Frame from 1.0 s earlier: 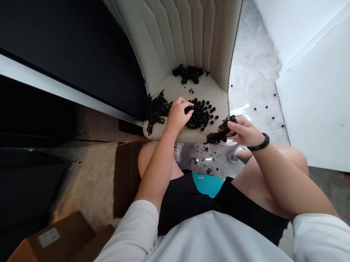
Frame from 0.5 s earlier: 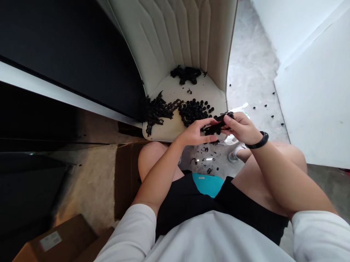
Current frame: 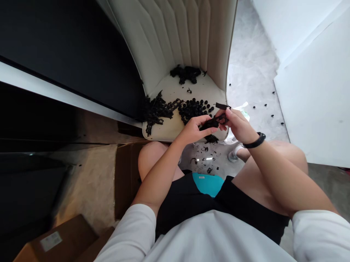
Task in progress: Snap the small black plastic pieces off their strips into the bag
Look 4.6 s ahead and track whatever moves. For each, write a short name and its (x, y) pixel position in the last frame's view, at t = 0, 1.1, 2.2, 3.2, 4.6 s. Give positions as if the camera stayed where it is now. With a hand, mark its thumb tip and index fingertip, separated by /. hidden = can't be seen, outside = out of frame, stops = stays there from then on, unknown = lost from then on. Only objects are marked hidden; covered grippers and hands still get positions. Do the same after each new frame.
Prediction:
black plastic strip of small round pieces: (214, 122) (212, 121) (211, 125) (211, 122) (225, 135)
left hand: (219, 129)/(214, 127) (214, 125)/(211, 119) (215, 133)/(199, 136) (190, 113)/(195, 133) (173, 105)/(178, 119)
right hand: (225, 108)/(218, 121) (215, 115)/(220, 123) (207, 121)/(213, 130) (215, 112)/(224, 121) (232, 113)/(236, 118)

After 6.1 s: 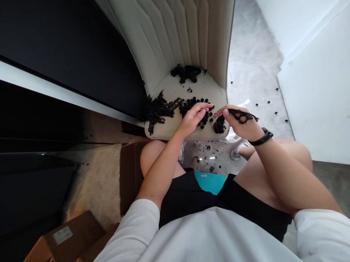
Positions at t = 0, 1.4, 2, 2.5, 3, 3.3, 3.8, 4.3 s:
black plastic strip of small round pieces: (223, 122) (217, 122) (218, 121) (214, 122) (214, 120) (215, 120) (221, 123) (220, 128)
left hand: (207, 110)/(213, 108) (216, 122)/(215, 126) (213, 123)/(214, 128) (212, 118)/(207, 121) (217, 124)/(209, 134) (208, 119)/(210, 126) (197, 109)/(198, 106) (191, 109)/(192, 105)
right hand: (222, 111)/(218, 118) (215, 115)/(224, 129) (221, 111)/(225, 125) (215, 115)/(222, 126) (208, 122)/(217, 129) (219, 112)/(222, 123) (228, 112)/(231, 122) (218, 124)/(222, 133)

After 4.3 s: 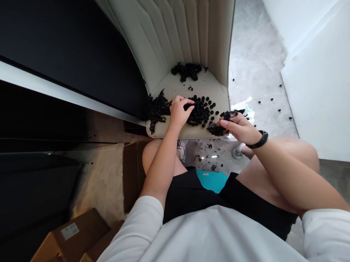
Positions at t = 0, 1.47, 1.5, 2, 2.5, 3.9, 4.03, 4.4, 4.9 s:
black plastic strip of small round pieces: (221, 126) (214, 124) (214, 125) (215, 119) (216, 117) (217, 133) (217, 132) (218, 127) (219, 122)
left hand: (192, 107)/(193, 103) (220, 130)/(218, 127) (220, 131)/(217, 128) (217, 123)/(216, 125) (217, 121)/(208, 134) (190, 106)/(193, 102) (192, 103)/(194, 98) (205, 109)/(211, 113) (219, 132)/(217, 130)
right hand: (219, 121)/(224, 131) (212, 121)/(225, 128) (212, 121)/(225, 128) (219, 112)/(221, 124) (210, 121)/(218, 129) (215, 131)/(231, 137) (214, 132)/(230, 137) (217, 123)/(229, 132) (221, 112)/(230, 124)

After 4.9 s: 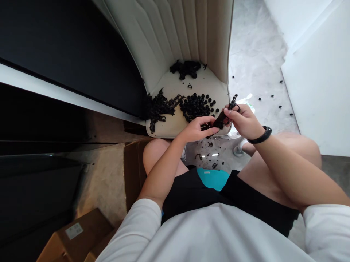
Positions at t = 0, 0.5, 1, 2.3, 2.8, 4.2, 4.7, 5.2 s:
black plastic strip of small round pieces: (220, 120) (215, 119) (216, 123) (215, 122) (216, 128) (219, 129) (217, 122) (211, 124)
left hand: (220, 130)/(218, 128) (217, 126)/(209, 127) (217, 130)/(209, 129) (214, 121)/(205, 120) (215, 124)/(209, 132) (195, 103)/(197, 98) (220, 131)/(216, 128) (217, 130)/(207, 123)
right hand: (222, 110)/(230, 121) (228, 99)/(236, 119) (218, 112)/(217, 126) (213, 118)/(222, 128) (213, 119)/(222, 128) (222, 120)/(231, 129) (216, 117)/(221, 119) (213, 121)/(220, 125)

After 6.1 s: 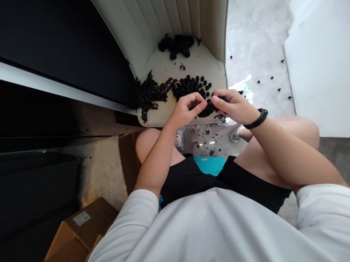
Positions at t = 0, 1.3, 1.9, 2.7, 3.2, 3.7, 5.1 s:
black plastic strip of small round pieces: (210, 108) (215, 110) (213, 112) (206, 122) (207, 122) (211, 107) (202, 110)
left hand: (209, 103)/(202, 107) (212, 107)/(201, 105) (209, 110)/(203, 118) (182, 96)/(182, 91) (187, 97)/(188, 89) (210, 110)/(211, 105) (210, 116)/(209, 111)
right hand: (211, 100)/(221, 108) (210, 98)/(218, 110) (212, 103)/(219, 114) (207, 118)/(225, 123) (204, 121)/(224, 123) (213, 97)/(222, 110) (202, 104)/(216, 113)

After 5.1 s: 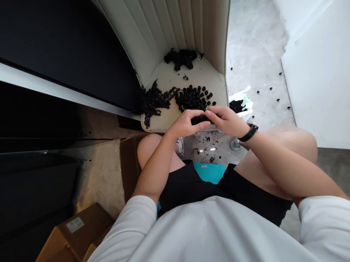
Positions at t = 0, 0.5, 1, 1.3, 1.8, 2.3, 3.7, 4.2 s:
black plastic strip of small round pieces: (202, 119) (206, 120) (209, 114) (206, 117) (210, 119) (211, 136) (209, 119) (205, 116)
left hand: (210, 124)/(210, 120) (213, 120)/(210, 122) (211, 117)/(197, 111) (213, 120)/(201, 126) (206, 124)/(205, 128) (186, 106)/(184, 102) (211, 123)/(209, 119) (211, 117)/(204, 116)
right hand: (203, 113)/(216, 122) (204, 114)/(215, 122) (208, 107)/(218, 118) (204, 113)/(215, 119) (213, 106)/(218, 118) (203, 135)/(217, 137) (210, 111)/(221, 119) (205, 113)/(217, 119)

